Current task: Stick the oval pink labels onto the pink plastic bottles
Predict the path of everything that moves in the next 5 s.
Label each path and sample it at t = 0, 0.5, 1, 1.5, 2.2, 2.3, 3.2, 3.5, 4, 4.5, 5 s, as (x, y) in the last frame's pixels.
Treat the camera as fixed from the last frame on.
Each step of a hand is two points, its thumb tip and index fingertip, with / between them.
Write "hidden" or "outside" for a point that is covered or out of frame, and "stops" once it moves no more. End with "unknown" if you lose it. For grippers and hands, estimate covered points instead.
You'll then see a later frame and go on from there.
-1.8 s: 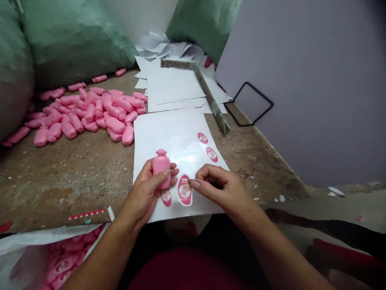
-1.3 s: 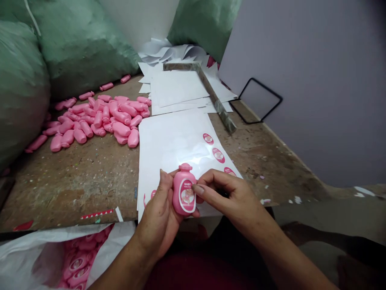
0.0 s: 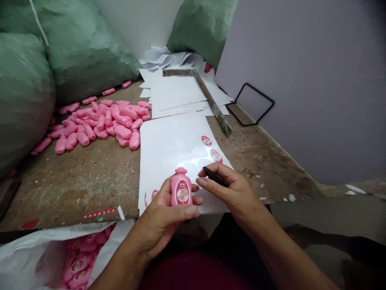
pink plastic bottle: (134, 140) (134, 140) (134, 135) (144, 148) (163, 170) (163, 171) (161, 171) (162, 171) (161, 170) (180, 188) (179, 187)
oval pink label: (171, 192) (171, 192) (171, 192) (171, 192) (171, 192) (171, 192) (171, 192) (171, 192) (181, 191) stops
black craft knife: (215, 177) (205, 167) (201, 178) (194, 186) (190, 188) (190, 187) (196, 187) (192, 191) (207, 182) (211, 189) (210, 189)
left hand: (198, 204)/(186, 175) (60, 230)/(66, 215) (138, 133)/(136, 136) unknown
right hand: (196, 177)/(200, 180) (202, 171)/(198, 174) (190, 176)/(188, 178) (187, 184)/(182, 184) (183, 183)/(183, 185) (182, 182)/(182, 185) (185, 184)/(185, 184) (183, 185)/(186, 188) (184, 181)/(198, 190) (186, 183)/(194, 194) (185, 182)/(192, 193)

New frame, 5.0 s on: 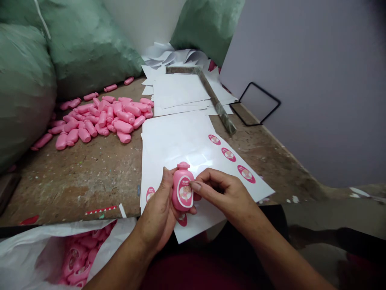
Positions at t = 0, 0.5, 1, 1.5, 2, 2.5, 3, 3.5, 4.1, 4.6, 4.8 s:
pink plastic bottle: (183, 187) (183, 186) (188, 189) (80, 221) hidden hidden hidden hidden hidden hidden hidden
pink plastic bottle: (124, 137) (124, 137) (124, 137) (124, 137) (124, 137) (124, 137) (124, 137) (124, 137) (122, 138) (148, 167) (166, 187)
oval pink label: (182, 219) (182, 219) (182, 219) (182, 219) (182, 219) (182, 219) (182, 219) (172, 185) (181, 185) (186, 189) (184, 201)
black craft knife: (216, 189) (216, 186) (216, 177) (199, 181) (195, 182) (190, 183) (193, 183) (198, 183) (210, 176) (215, 181) (215, 191)
white label backing sheet: (197, 163) (197, 163) (197, 163) (197, 163) (201, 157) stops
left hand: (170, 163)/(188, 166) (191, 182)/(188, 169) (206, 212)/(192, 174) (90, 213)/(94, 199) (178, 191)/(176, 171) (179, 192)/(174, 170) (183, 203)/(174, 171) (183, 202)/(174, 171) (121, 124)/(116, 124) unknown
right hand: (190, 181)/(197, 193) (196, 179)/(200, 189) (196, 179)/(200, 180) (196, 181)/(192, 186) (186, 178)/(184, 178) (184, 177)/(185, 182) (186, 178)/(185, 181) (180, 182)/(192, 188) (189, 170)/(201, 182) (190, 177)/(204, 186) (189, 186)/(203, 197)

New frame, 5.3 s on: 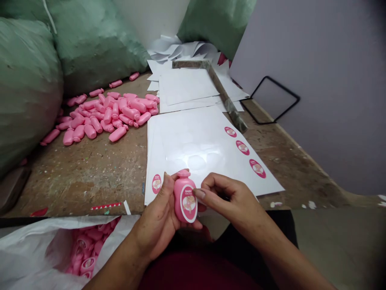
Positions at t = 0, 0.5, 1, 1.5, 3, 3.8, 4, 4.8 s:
pink plastic bottle: (184, 197) (184, 197) (187, 195) (192, 198) hidden hidden hidden hidden
black craft knife: (221, 196) (220, 195) (222, 192) (216, 193) (198, 199) (182, 185) stops
white label backing sheet: (210, 155) (210, 155) (210, 155) (210, 155) (200, 159) (216, 154) stops
white label backing sheet: (155, 173) (155, 173) (155, 173) (155, 173) (154, 167) (162, 157) stops
left hand: (168, 173)/(190, 173) (169, 174)/(190, 175) (195, 196)/(191, 173) (208, 219)/(194, 178) (150, 184)/(151, 169) (169, 200)/(167, 168) stops
right hand: (194, 189)/(205, 201) (193, 188)/(205, 199) (195, 186)/(208, 197) (199, 193)/(205, 181) (195, 191)/(187, 193) (177, 180)/(176, 182) stops

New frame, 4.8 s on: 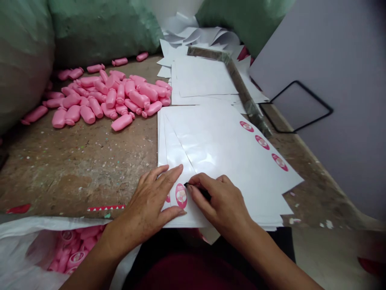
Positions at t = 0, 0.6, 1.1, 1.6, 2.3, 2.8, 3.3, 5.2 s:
pink plastic bottle: (122, 122) (122, 122) (122, 122) (124, 118) (208, 216) (209, 214) (205, 210) (218, 217)
oval pink label: (181, 196) (181, 197) (192, 200) (206, 205) (208, 222) (208, 218) (209, 218) (235, 246)
black craft knife: (200, 192) (198, 195) (218, 198) (246, 202) (247, 218) (247, 216) (242, 213) (272, 237)
left hand: (181, 207)/(181, 170) (182, 217)/(179, 167) (146, 160)/(147, 138) (137, 125)/(131, 122) (195, 186)/(211, 186) (197, 189)/(210, 184) (214, 204)/(209, 182) (259, 213)/(248, 187)
right hand: (192, 185)/(189, 188) (186, 188)/(197, 197) unknown

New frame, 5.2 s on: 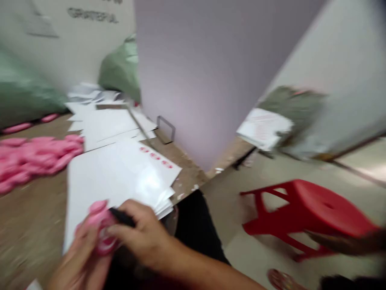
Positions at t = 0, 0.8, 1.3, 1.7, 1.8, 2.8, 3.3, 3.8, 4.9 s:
oval pink label: (107, 238) (110, 228) (107, 229) (108, 229) (108, 228) (106, 231) (101, 235) hidden hidden
black craft knife: (122, 217) (126, 209) (122, 209) (123, 210) (123, 209) (123, 206) (128, 200) (153, 210) (153, 189)
white label backing sheet: (130, 177) (130, 177) (130, 177) (130, 177) (130, 177) (130, 177) (130, 177) (133, 180) (107, 193)
left hand: (124, 208)/(125, 194) (93, 214)/(104, 203) (94, 215)/(103, 203) (94, 216)/(106, 204) (95, 216)/(106, 204) (115, 232)/(109, 205) (98, 221)/(108, 207) unknown
right hand: (98, 238)/(114, 232) (107, 221)/(118, 223) (106, 217)/(113, 200) (107, 217)/(114, 200) (106, 217)/(114, 200) (104, 220)/(115, 212) (114, 207)/(120, 210) (147, 213)/(140, 211) (148, 188)/(146, 189)

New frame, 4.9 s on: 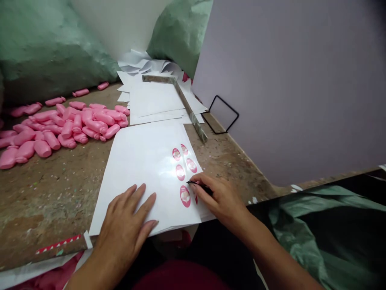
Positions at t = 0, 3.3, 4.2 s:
pink plastic bottle: hidden (92, 165) (166, 225)
oval pink label: (185, 196) (185, 212) (170, 233)
black craft knife: (201, 187) (214, 202) (202, 218)
left hand: (149, 216)/(155, 195) (99, 162)/(100, 159) (152, 200)/(172, 196)
right hand: (195, 184)/(191, 184) (191, 196)/(194, 204) (176, 213)/(181, 225)

